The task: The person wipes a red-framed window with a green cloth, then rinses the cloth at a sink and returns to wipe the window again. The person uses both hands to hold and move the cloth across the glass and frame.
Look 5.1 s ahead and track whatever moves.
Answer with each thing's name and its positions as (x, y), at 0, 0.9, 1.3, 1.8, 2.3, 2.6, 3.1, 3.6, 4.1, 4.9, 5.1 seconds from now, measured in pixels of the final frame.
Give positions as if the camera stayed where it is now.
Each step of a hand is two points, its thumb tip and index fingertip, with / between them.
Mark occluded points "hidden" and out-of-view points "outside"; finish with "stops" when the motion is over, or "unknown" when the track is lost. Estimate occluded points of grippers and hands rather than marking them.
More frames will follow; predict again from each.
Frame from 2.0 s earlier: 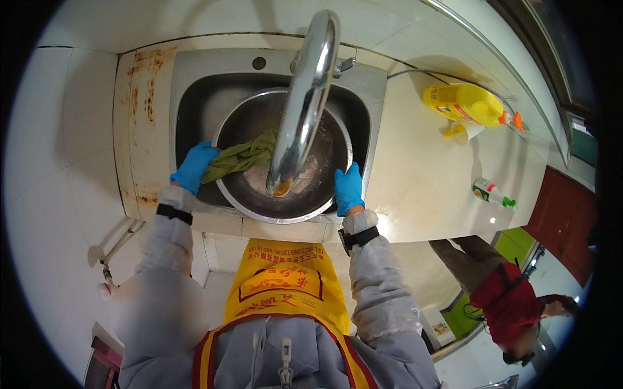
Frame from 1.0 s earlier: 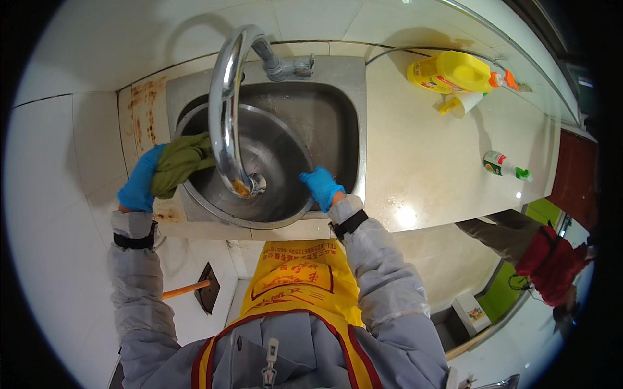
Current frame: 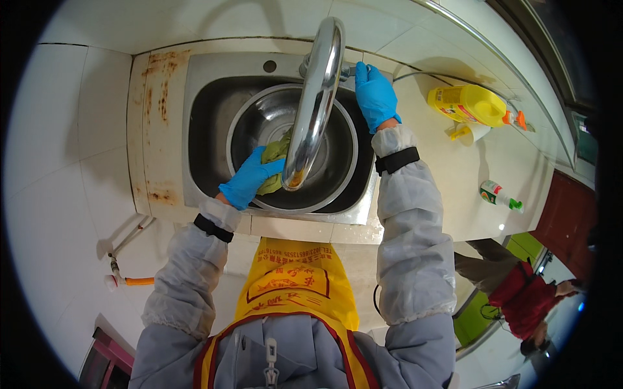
green cloth: (275, 160) (289, 134) (289, 134) (289, 134) (289, 134) (289, 134) (289, 134) (289, 134) (287, 145) (302, 187) (302, 187)
yellow detergent jug with orange pump: (469, 104) (469, 104) (469, 104) (466, 122) (454, 134) stops
left hand: (281, 160)/(281, 150) (280, 166)/(288, 156) (278, 169)/(270, 164) (345, 180)/(344, 168) (437, 160)/(448, 153) (432, 152)/(445, 149) (403, 170)/(416, 164) (291, 153)/(293, 141) (297, 174)/(299, 162) (282, 151)/(277, 144) (292, 167)/(287, 157)
right hand: (360, 64)/(361, 72) (315, 157)/(305, 153) (424, 141)/(423, 134) (471, 110)/(475, 104) (487, 128)/(490, 126) (471, 134)/(467, 123) (473, 130)/(472, 120) (370, 216)/(367, 209) (318, 198)/(315, 189) (321, 186)/(326, 175) (311, 188)/(319, 176)

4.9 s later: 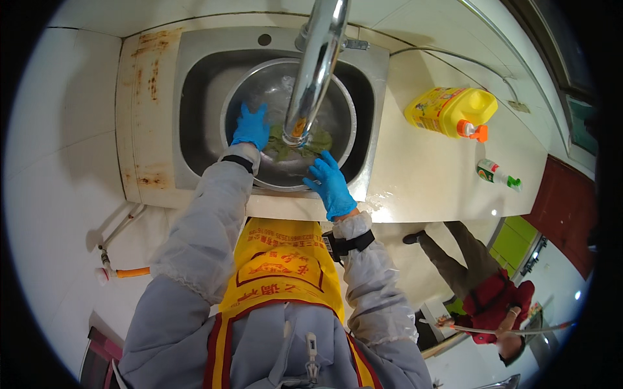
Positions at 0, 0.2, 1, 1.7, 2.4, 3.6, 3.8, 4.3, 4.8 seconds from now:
green cloth: (295, 145) (295, 145) (295, 145) (282, 136) (292, 150) (408, 220) (397, 240) (380, 229) (373, 207)
curved chrome faucet spout: (319, 53) (319, 53) (319, 53) (302, 36) stops
left hand: (275, 130)/(270, 123) (286, 146)/(280, 136) (269, 132)/(263, 131) (268, 142)/(266, 130) (318, 165)/(315, 152) (250, 164)/(255, 158) (258, 166)/(262, 162) (217, 153)/(220, 134) (199, 143)/(207, 129)
right hand: (317, 162)/(321, 152) (307, 163)/(314, 153) (313, 156)/(320, 131) (251, 136)/(269, 101) (313, 153)/(311, 135) (280, 168)/(278, 142) (268, 178)/(267, 164) (281, 173)/(277, 160) (301, 146)/(298, 130)

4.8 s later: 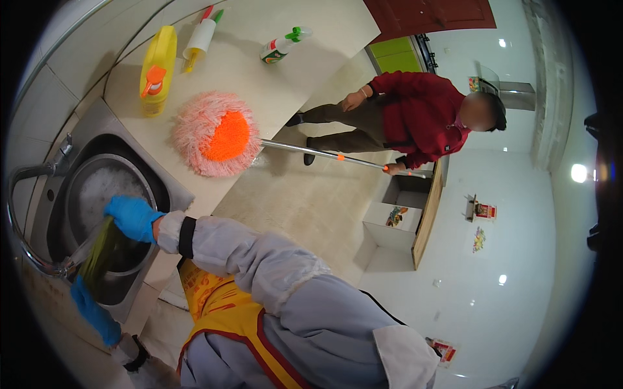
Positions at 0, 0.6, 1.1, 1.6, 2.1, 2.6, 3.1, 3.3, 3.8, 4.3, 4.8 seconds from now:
green cloth: (100, 251) (105, 220) (97, 271) (98, 246) (102, 249) (84, 247) (79, 266) (75, 272) (90, 238) (89, 248) (83, 252)
left hand: (85, 288)/(81, 275) (102, 267)/(102, 260) (137, 230)/(128, 216) (136, 233)/(123, 214) (131, 230)/(120, 218) (113, 229)/(107, 216) (106, 236)/(116, 220) (99, 239)/(127, 222) (124, 229)/(115, 218) (113, 240)/(107, 230) (118, 223)/(115, 215)
right hand: (119, 221)/(108, 215) (137, 199)/(132, 198) (131, 246)/(121, 244) (119, 215)/(118, 211) (117, 213)/(115, 205) (119, 239)/(103, 220) (120, 236)/(108, 236) (118, 225)/(108, 225) (130, 218)/(127, 210) (113, 235)/(117, 226) (103, 208)/(98, 209)

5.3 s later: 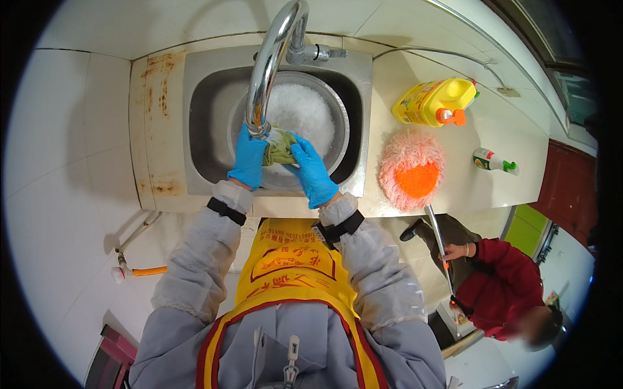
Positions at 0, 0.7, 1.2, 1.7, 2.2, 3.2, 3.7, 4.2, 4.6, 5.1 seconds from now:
green cloth: (279, 147) (287, 143) (279, 157) (263, 155) (240, 153) (144, 201) (171, 140) (121, 166) (121, 209) (155, 150)
left hand: (274, 139)/(274, 127) (278, 146)/(283, 131) (262, 140)/(271, 139) (253, 142)/(259, 136) (230, 147)/(247, 131) (135, 189)/(171, 172) (171, 161)/(166, 127) (95, 136)/(125, 117) (89, 196)/(143, 187) (153, 160)/(146, 140)
right hand: (293, 146)/(291, 134) (295, 153)/(298, 140) (310, 159)/(316, 144) (336, 58)/(341, 58) (254, 175)/(256, 124) (143, 168)/(145, 158) (184, 147)/(187, 134) (134, 169)/(128, 138) (118, 166)/(109, 159) (174, 151)/(165, 133)

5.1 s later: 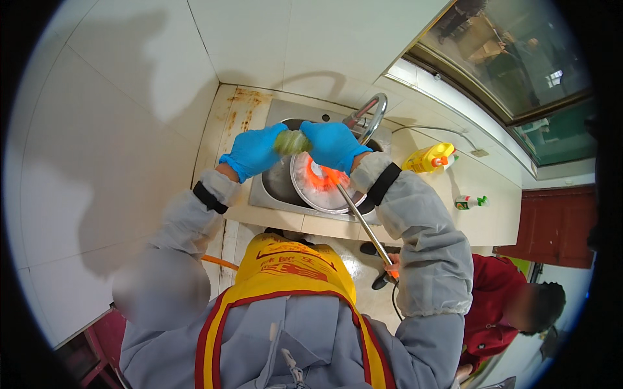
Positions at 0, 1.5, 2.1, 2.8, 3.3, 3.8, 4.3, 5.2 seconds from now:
green cloth: (291, 143) (284, 162) (289, 152) (266, 153) (269, 200) (289, 314) outside outside
left hand: (284, 149)/(283, 136) (291, 173)/(310, 171) (293, 162)/(289, 151) (282, 155)/(274, 156) (271, 218)/(274, 203) (199, 350)/(199, 316) outside/(185, 378) outside
right hand: (309, 146)/(306, 135) (299, 144)/(296, 129) (303, 147)/(303, 144) (294, 167)/(306, 151) (285, 218)/(283, 210) (270, 306)/(270, 295) outside outside

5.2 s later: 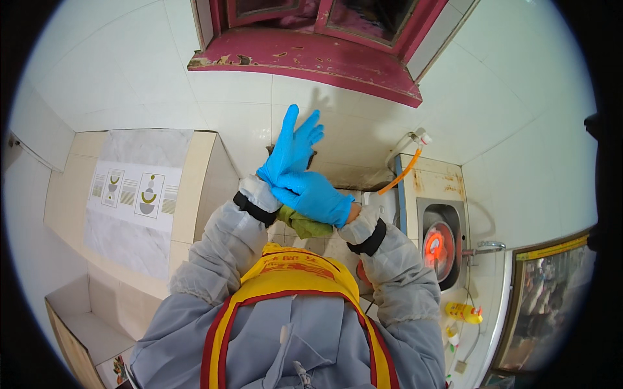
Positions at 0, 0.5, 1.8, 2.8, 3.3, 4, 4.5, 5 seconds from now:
green cloth: (306, 224) (336, 142) (251, 98) (392, 49) outside outside (341, 8) (370, 51)
left hand: (296, 119)/(317, 109) (340, 149)/(343, 113) (270, 99)/(256, 85) outside outside outside outside outside
right hand: (277, 195)/(273, 189) (351, 111)/(340, 113) (308, 100)/(270, 93) (403, 39)/(399, 33) outside outside (351, 18)/outside (376, 50)/(371, 44)

